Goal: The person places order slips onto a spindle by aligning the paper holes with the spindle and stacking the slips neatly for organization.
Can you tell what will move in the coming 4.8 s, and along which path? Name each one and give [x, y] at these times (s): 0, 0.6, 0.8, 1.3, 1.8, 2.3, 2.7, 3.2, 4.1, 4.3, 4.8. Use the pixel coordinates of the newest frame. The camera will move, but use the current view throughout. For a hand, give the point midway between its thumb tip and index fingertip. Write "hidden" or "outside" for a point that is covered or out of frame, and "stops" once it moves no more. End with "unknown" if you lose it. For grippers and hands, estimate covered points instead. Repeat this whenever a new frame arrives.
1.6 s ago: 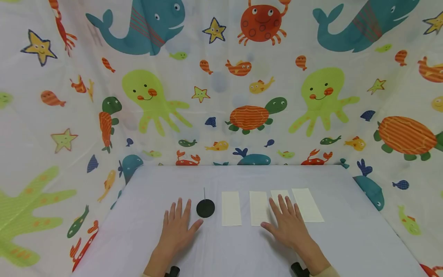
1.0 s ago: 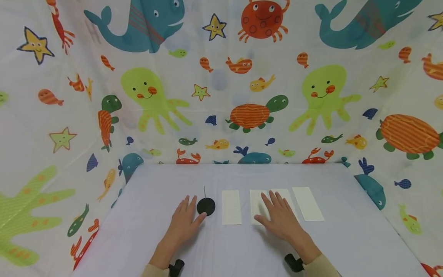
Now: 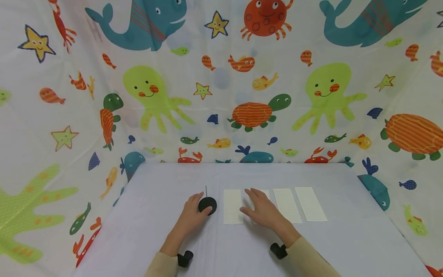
white paper order slip: [233, 206] [233, 206] [233, 206] [233, 206] [233, 206] [232, 208] [230, 209] [230, 208] [231, 203] [230, 200] [227, 196]
right hand: [240, 200] [233, 201] [232, 201] [232, 203] [231, 204] [231, 208] [230, 208] [229, 204] [229, 200] [228, 197] [226, 192]

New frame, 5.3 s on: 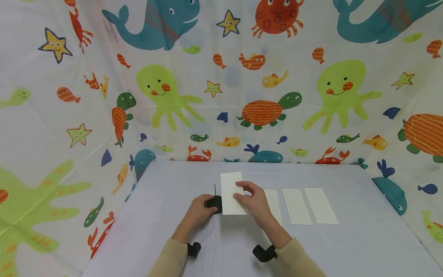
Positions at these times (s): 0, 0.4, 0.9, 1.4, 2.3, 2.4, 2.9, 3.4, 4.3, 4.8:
white paper order slip: [233, 194] [229, 195] [225, 197] [224, 196] [222, 196] [222, 196] [222, 196] [221, 197] [221, 208] [221, 213]
left hand: [211, 205] [209, 204] [205, 198] [206, 185] [211, 180] [210, 179] [210, 180] [211, 182] [211, 191] [211, 195]
right hand: [231, 189] [227, 190] [223, 191] [222, 191] [221, 191] [221, 191] [220, 193] [220, 196] [220, 208] [222, 216]

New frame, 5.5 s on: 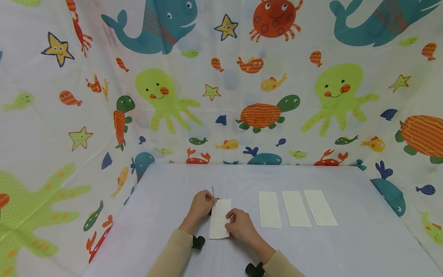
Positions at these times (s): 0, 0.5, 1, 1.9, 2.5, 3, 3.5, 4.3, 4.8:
right hand: [223, 224] [223, 224] [224, 225] [245, 225] [265, 215] [271, 208] [270, 211] [268, 212] [263, 210]

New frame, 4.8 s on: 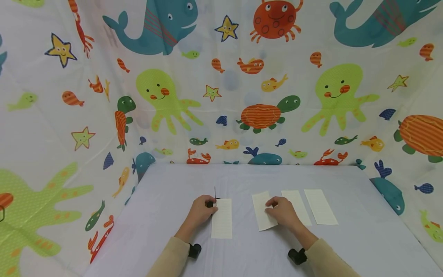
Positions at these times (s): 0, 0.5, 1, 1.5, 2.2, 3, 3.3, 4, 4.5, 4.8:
white paper order slip: [264, 211] [256, 210] [246, 208] [239, 203] [228, 198] [222, 199] stops
left hand: [212, 207] [212, 207] [212, 206] [208, 199] [205, 182] [211, 181] stops
right hand: [263, 210] [257, 209] [246, 207] [239, 203] [228, 198] [222, 199] stops

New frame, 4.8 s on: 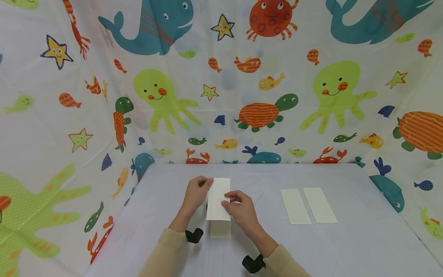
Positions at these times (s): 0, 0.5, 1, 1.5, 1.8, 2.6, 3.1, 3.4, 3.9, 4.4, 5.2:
white paper order slip: [219, 199] [219, 198] [219, 198] [219, 202] [219, 207] [220, 213] [221, 217] stops
left hand: [208, 181] [208, 181] [209, 182] [208, 189] [209, 191] [210, 197] [209, 200] [209, 200] [208, 201] [212, 206] [211, 206]
right hand: [219, 199] [220, 198] [219, 198] [219, 204] [219, 208] [221, 216] [222, 219] [222, 220] [222, 220] [223, 219] [231, 222]

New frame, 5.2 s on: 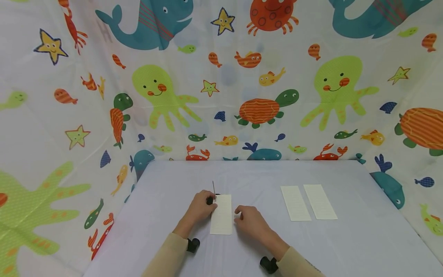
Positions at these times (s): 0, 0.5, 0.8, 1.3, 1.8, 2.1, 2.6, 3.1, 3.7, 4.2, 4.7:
white paper order slip: [296, 203] [296, 203] [296, 203] [296, 203] [296, 203] [296, 203] [296, 203] [296, 203] [286, 197] stops
right hand: [231, 219] [245, 217] [251, 219] [261, 216] [276, 211] [284, 206] [293, 202] [293, 204] [294, 205] [293, 206] [290, 204]

